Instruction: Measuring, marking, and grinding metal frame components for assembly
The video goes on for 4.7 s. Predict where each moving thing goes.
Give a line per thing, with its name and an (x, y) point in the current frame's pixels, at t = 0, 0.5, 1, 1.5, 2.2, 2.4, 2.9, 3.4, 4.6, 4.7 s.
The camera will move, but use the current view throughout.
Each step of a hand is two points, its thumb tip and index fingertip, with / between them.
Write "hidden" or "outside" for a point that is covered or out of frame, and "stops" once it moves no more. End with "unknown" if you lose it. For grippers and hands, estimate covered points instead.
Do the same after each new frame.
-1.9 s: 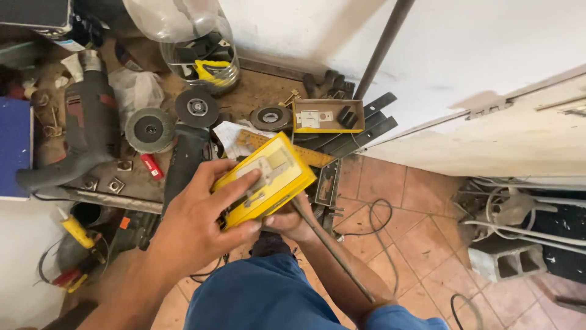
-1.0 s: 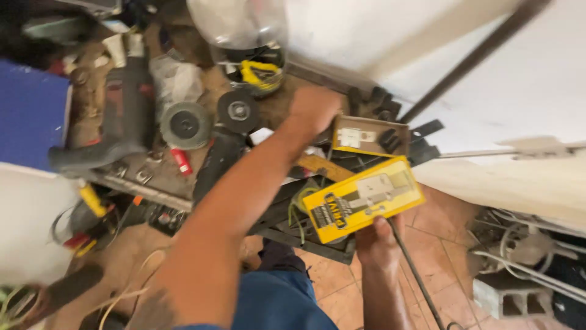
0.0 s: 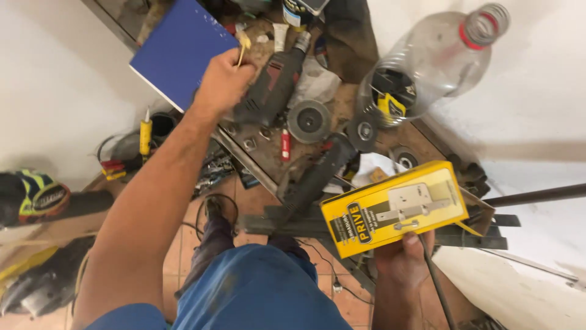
yellow lock box lid: (395, 209) (302, 195) (261, 121) (280, 127) (264, 43) (241, 13) (239, 88) (240, 65) (245, 106) (231, 95)
cardboard lock box tray: hidden hidden hidden hidden (251, 160) (288, 140) (295, 151) (290, 156) hidden hidden
long pointed metal rod: (437, 284) (353, 253) (278, 226) (293, 204) (304, 219) (305, 210) (315, 213) (313, 219) (287, 211) (286, 196)
bunch of brass keys: (243, 44) (219, 26) (197, 108) (246, 100) (296, 133) (307, 140) (300, 150) (300, 149) hidden hidden
bunch of brass keys: (243, 70) (243, 70) (166, 78) (192, 73) (242, 126) (254, 139) (281, 168) (275, 178) hidden hidden
left hand: (250, 72)/(251, 70) (225, 49)/(218, 45) (217, 156)/(210, 98) (250, 144)/(241, 97) (237, 57)/(304, 62) (221, 54)/(267, 41) (208, 75)/(251, 101) (199, 53)/(257, 75) (234, 129)/(240, 68) (226, 114)/(225, 56)
right hand: (407, 235)/(416, 199) (315, 211)/(314, 193) (268, 143)/(273, 123) (285, 148)/(277, 123) (293, 153)/(277, 129) (298, 157)/(280, 130) (316, 162)/(286, 126) (305, 160)/(281, 132) (285, 143)/(265, 127) (291, 145)/(268, 129)

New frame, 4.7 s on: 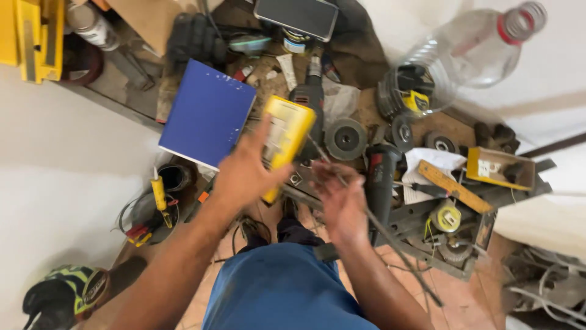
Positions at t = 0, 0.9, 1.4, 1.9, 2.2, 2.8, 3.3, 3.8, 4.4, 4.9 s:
yellow lock box lid: (282, 145) (248, 102) stops
long pointed metal rod: (377, 225) (232, 217) (154, 198) (179, 220) (199, 190) (228, 174) (238, 177) (236, 178) (236, 177) (231, 179)
white plastic bag: (207, 153) (207, 153) (207, 153) (207, 153) (207, 153) (212, 152) (212, 151) (220, 148) (220, 148) (215, 150)
left hand: (292, 167)/(268, 112) (147, 210)/(149, 204) (173, 236)/(177, 231) (168, 226)/(173, 222) (180, 204)/(185, 205) (217, 177)/(217, 177) (217, 167)/(216, 167) (230, 155)/(230, 156) (225, 148)/(227, 148) (204, 157)/(202, 156)
right hand: (363, 176)/(331, 166) (190, 221)/(184, 210) (157, 217)/(143, 204) (159, 215)/(156, 206) (184, 188)/(183, 185) (213, 167)/(213, 166) (221, 168)/(221, 167) (220, 169)/(220, 168) (221, 167)/(220, 168) (214, 168)/(212, 168)

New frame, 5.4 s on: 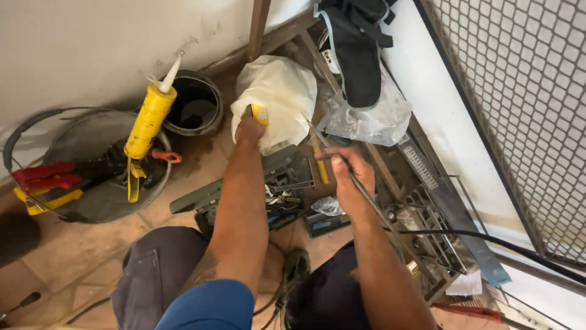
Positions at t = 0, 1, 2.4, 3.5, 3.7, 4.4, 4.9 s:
long pointed metal rod: (368, 197) (381, 196) (385, 185) hidden hidden hidden hidden
white plastic bag: (276, 101) (277, 99) (277, 95) (284, 110) stops
left hand: (263, 124)/(245, 120) (271, 111)/(272, 117) (288, 121)/(280, 119) unknown
right hand: (334, 154)/(324, 151) (350, 152)/(338, 151) (350, 143)/(340, 142) unknown

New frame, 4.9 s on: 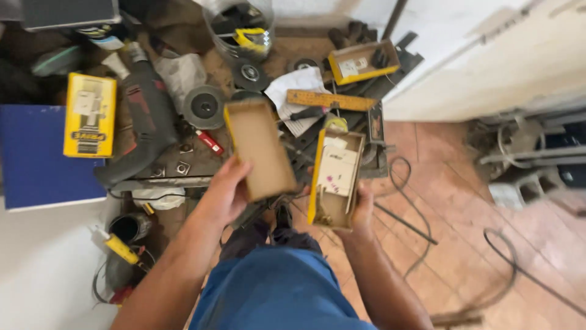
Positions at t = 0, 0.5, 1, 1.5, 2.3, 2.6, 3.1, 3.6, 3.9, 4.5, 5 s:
long pointed metal rod: (380, 207) (382, 224) (405, 161) (424, 177) outside outside outside outside outside outside outside
yellow lock box lid: (259, 149) (291, 95) (291, 95) (291, 95) hidden hidden hidden hidden hidden hidden hidden
cardboard lock box tray: (335, 179) (337, 177) (348, 128) (336, 95) hidden hidden hidden hidden hidden hidden hidden
metal mortise lock: (337, 171) (343, 164) (349, 95) (318, 127) outside outside outside outside outside outside outside
left hand: (250, 162)/(252, 144) (326, 186)/(360, 142) (343, 133)/(344, 71) (332, 139)/(327, 118) (575, 290)/(575, 280) outside outside outside outside outside outside
right hand: (359, 184)/(326, 166) (363, 179)/(342, 163) (352, 132)/(350, 117) (394, 131)/(377, 128) outside outside outside outside outside outside outside

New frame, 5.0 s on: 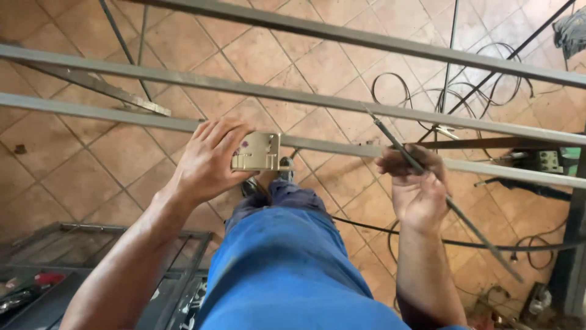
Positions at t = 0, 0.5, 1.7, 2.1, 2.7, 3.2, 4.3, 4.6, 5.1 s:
long pointed metal rod: (444, 195) (407, 162) (421, 137) (417, 142) (424, 136) (339, 172) (301, 151) stops
metal mortise lock: (256, 152) (264, 151) (269, 134) (268, 136) (271, 117) stops
left hand: (260, 170)/(251, 127) (265, 167)/(257, 128) (258, 148)/(262, 112) (260, 155)/(265, 111) (263, 141)/(267, 100) (263, 143)/(272, 106) (261, 144)/(273, 101) (252, 141)/(267, 102) (265, 142)/(276, 98)
right hand: (429, 175)/(414, 147) (370, 128)/(362, 126) (370, 114)/(352, 121) (370, 113)/(355, 118) (382, 111)/(369, 113) (307, 131)/(309, 112) (281, 134)/(289, 125) stops

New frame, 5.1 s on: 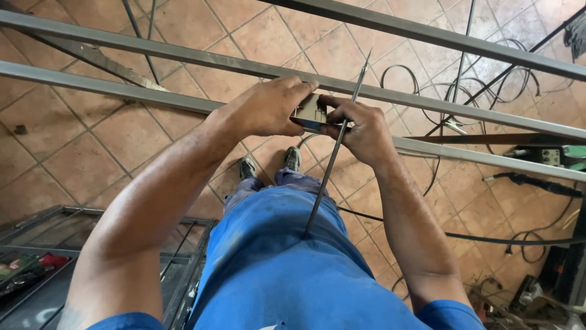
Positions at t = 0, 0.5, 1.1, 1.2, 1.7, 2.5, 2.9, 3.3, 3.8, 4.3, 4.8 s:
long pointed metal rod: (336, 147) (437, 136) (472, 111) (468, 101) (462, 87) (465, 41) (423, 36) (437, 42) (455, 48) (356, 150) (346, 157)
metal mortise lock: (309, 111) (311, 114) (308, 119) (308, 119) (308, 120) (306, 123) (305, 124) (305, 122) (306, 123) (310, 112) (304, 107)
left hand: (301, 134)/(313, 90) (299, 137)/(316, 95) (286, 137)/(314, 95) (281, 136)/(316, 97) (292, 130)/(317, 97) (289, 142)/(314, 102) (285, 142)/(316, 102) (286, 139)/(317, 98) (288, 140)/(316, 101) (291, 137)/(318, 97) (307, 155)/(296, 126)
right hand: (319, 128)/(327, 119) (414, 98)/(401, 74) (421, 88)/(409, 90) (423, 90)/(402, 100) (398, 85)/(375, 92) (360, 98)/(353, 110) (346, 96)/(344, 107) (363, 91)/(357, 100) (371, 70)/(365, 79) (325, 147)/(335, 136) (322, 139)/(326, 141)

